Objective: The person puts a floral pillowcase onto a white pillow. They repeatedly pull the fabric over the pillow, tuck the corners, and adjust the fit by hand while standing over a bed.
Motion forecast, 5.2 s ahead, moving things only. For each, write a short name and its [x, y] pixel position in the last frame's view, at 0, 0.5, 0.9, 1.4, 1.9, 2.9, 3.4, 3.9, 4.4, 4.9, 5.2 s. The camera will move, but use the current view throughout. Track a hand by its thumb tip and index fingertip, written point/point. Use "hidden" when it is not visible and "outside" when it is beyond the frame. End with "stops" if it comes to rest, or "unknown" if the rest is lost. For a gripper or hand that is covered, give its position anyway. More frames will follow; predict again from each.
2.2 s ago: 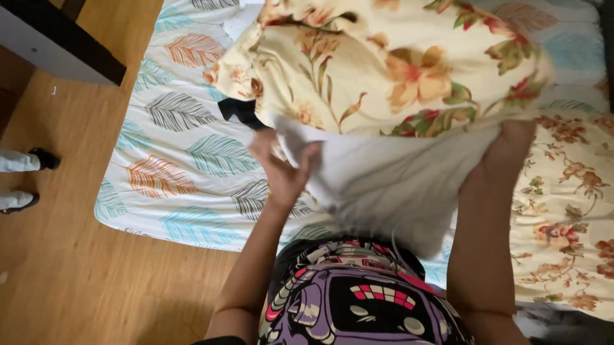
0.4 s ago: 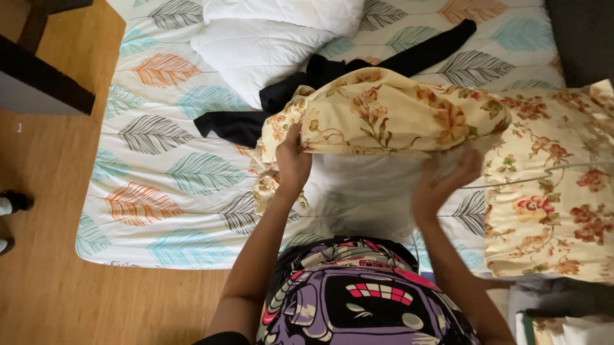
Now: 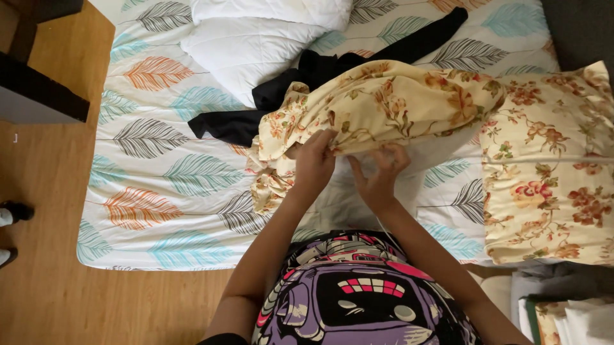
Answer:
floral pillowcase: [395, 107] [400, 98] [416, 85] [382, 97] [371, 98] [348, 111] [303, 133] [300, 138] [270, 153] [229, 190] [241, 189]
white pillow: [384, 177] [385, 172] [377, 168] [376, 174] [375, 163] [365, 178] [346, 181] [339, 186] [327, 195] [323, 212] [327, 213]
left hand: [330, 151]/[339, 138] [335, 150]/[340, 132] [318, 116]/[326, 106] [339, 176]/[340, 175] [345, 158]/[347, 141] [323, 175]/[330, 158] [271, 175]/[264, 155] [318, 159]/[321, 153] [323, 160]/[303, 141] [323, 173]/[326, 152] [343, 186]/[353, 162]
right hand: [348, 159]/[369, 148] [365, 142]/[370, 133] [397, 136]/[406, 145] [402, 130]/[409, 138] [359, 149]/[364, 153] [396, 125]/[383, 112] [335, 169]/[325, 167] [373, 145]/[373, 138] [330, 153]/[331, 141] [320, 174]/[315, 171] [330, 174]/[333, 169]

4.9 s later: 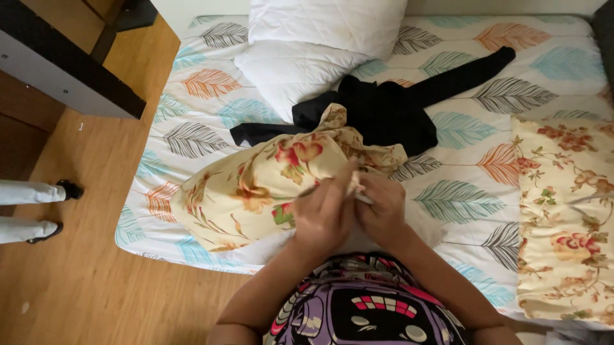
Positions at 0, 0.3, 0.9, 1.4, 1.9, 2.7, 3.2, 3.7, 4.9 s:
floral pillowcase: [261, 187] [272, 187] [326, 155] [370, 123] [398, 97] [376, 128] [385, 133] [385, 137] [411, 122]
white pillow: [345, 220] [350, 222] [354, 211] [376, 194] [391, 183] [304, 190] [307, 184] [311, 185] [336, 188]
left hand: [352, 183]/[357, 163] [370, 197]/[383, 175] [286, 218]/[261, 204] [290, 157]/[250, 137] [292, 136]/[295, 122] [375, 169]/[371, 164] [342, 144]/[341, 149] [344, 140]/[348, 147] [358, 170]/[353, 149]
right hand: [347, 184]/[342, 180] [357, 185]/[360, 181] [427, 153]/[437, 136] [463, 149]/[473, 129] [477, 139]/[503, 117] [376, 169]/[374, 153] [411, 170]/[405, 169] [390, 178]/[392, 179] [411, 129]/[416, 123]

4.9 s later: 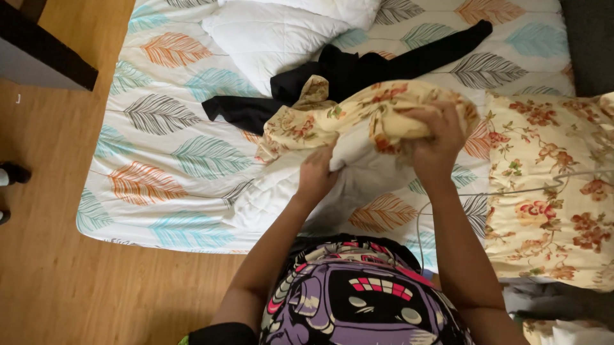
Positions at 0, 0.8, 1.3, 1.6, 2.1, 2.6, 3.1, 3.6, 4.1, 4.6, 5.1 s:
floral pillowcase: [398, 113] [404, 103] [397, 108] [336, 89] [317, 90] [334, 112] [280, 142] [251, 139] [224, 150] [226, 172] [248, 167]
white pillow: [321, 182] [325, 199] [326, 200] [306, 189] [302, 186] [320, 187] [340, 191] [338, 174] [327, 175] [327, 176] [343, 171]
left hand: [343, 162]/[337, 140] [361, 180]/[345, 151] [330, 150]/[319, 138] [294, 149]/[285, 147] [255, 138]/[243, 146] [234, 152]/[225, 153] [359, 180]/[340, 149] [283, 159]/[289, 162] [271, 167]/[251, 156] [249, 185]/[247, 187] [293, 173]/[287, 175]
right hand: [398, 120]/[403, 114] [376, 160]/[368, 163] [342, 179]/[338, 178] [397, 114]/[397, 117] [380, 123]/[373, 129] [421, 126]/[421, 118] [352, 160]/[371, 151] [309, 166]/[308, 156] [277, 187]/[273, 153] [258, 210]/[252, 191] [295, 182]/[288, 185]

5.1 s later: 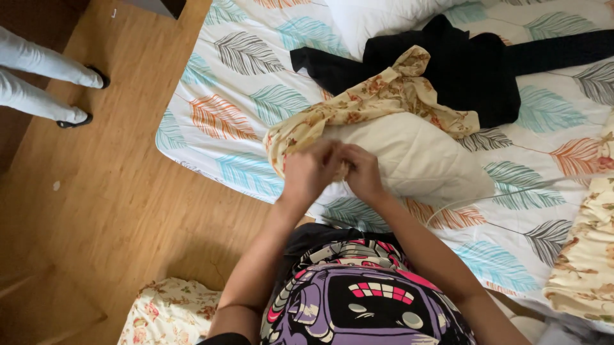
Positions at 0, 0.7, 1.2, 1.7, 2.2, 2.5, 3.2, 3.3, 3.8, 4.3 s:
floral pillowcase: [297, 132] [303, 156] [323, 173] [292, 153] [267, 138] [256, 135] [356, 53] [387, 47] [373, 64] [346, 85]
white pillow: [398, 158] [397, 156] [398, 150] [395, 156] [388, 157] [383, 163] [445, 143] [459, 142] [414, 144] [378, 161]
left hand: [344, 150]/[337, 150] [267, 163]/[268, 170] [313, 128]/[310, 130] [243, 144]/[234, 142] [321, 160]/[319, 166] [317, 168]/[293, 157] [441, 161]/[443, 151] [417, 153]/[407, 147] [349, 147]/[347, 146] [321, 142]/[314, 136]
right hand: [342, 157]/[334, 159] [342, 175]/[340, 171] [361, 180]/[350, 180] [361, 167]/[353, 165] [338, 189]/[337, 145] [344, 183]/[327, 164] [452, 125]/[449, 88] [482, 113]/[476, 77] [366, 152]/[364, 134] [364, 137]/[362, 129]

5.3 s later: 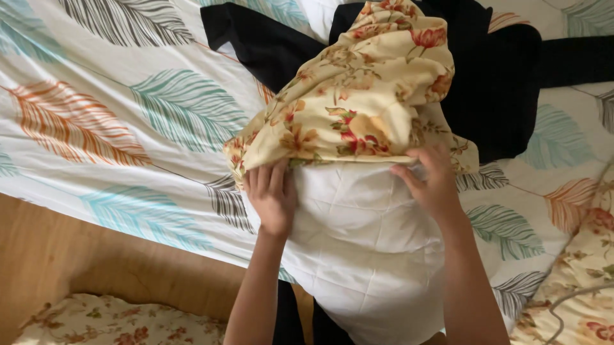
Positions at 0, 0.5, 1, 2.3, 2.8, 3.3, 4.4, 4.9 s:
floral pillowcase: [350, 96] [353, 109] [339, 103] [354, 146] [364, 146] [357, 141] [328, 125] [349, 121]
white pillow: [360, 220] [374, 229] [383, 212] [390, 266] [381, 265] [379, 263] [375, 231] [380, 229]
left hand: [290, 167]/[290, 160] [318, 203]/[317, 194] [278, 182]/[284, 176] [325, 250]/[334, 240] [330, 252]/[338, 243] [341, 242]/[322, 223] [313, 223]/[281, 211] [298, 201]/[291, 175]
right hand: [392, 169]/[406, 157] [415, 165]/[411, 164] [299, 219]/[314, 186] [335, 240]/[358, 219] [397, 195]/[410, 205] [373, 181]/[385, 185] [391, 143]/[395, 126] [392, 164]/[406, 157]

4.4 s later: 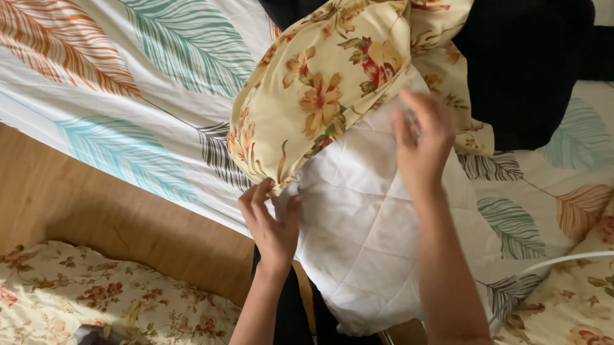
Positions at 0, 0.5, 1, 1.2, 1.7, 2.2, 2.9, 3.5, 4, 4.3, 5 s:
floral pillowcase: [326, 86] [350, 85] [333, 77] [334, 87] [315, 107] [309, 228] [288, 229] [299, 235] [295, 258] [309, 235] [274, 254]
white pillow: [365, 206] [370, 205] [368, 178] [394, 197] [401, 254] outside [443, 323] [446, 329] [448, 326] [451, 308] outside
left hand: [301, 193]/[267, 177] [286, 169]/[280, 139] [295, 154]/[288, 145] [386, 162]/[392, 139] [320, 190]/[313, 180] outside [346, 267]/[356, 262] [256, 212]/[251, 197] [325, 259]/[299, 237] [259, 189]/[258, 188] [382, 267]/[346, 241]
right hand: [393, 113]/[400, 93] [391, 138]/[407, 131] [389, 120]/[411, 98] [380, 146]/[392, 137] [325, 230]/[382, 183] [366, 283]/[381, 272] [372, 279]/[362, 257] [322, 267]/[323, 260] [346, 258]/[344, 247] [385, 240]/[379, 223] [369, 302]/[359, 299]

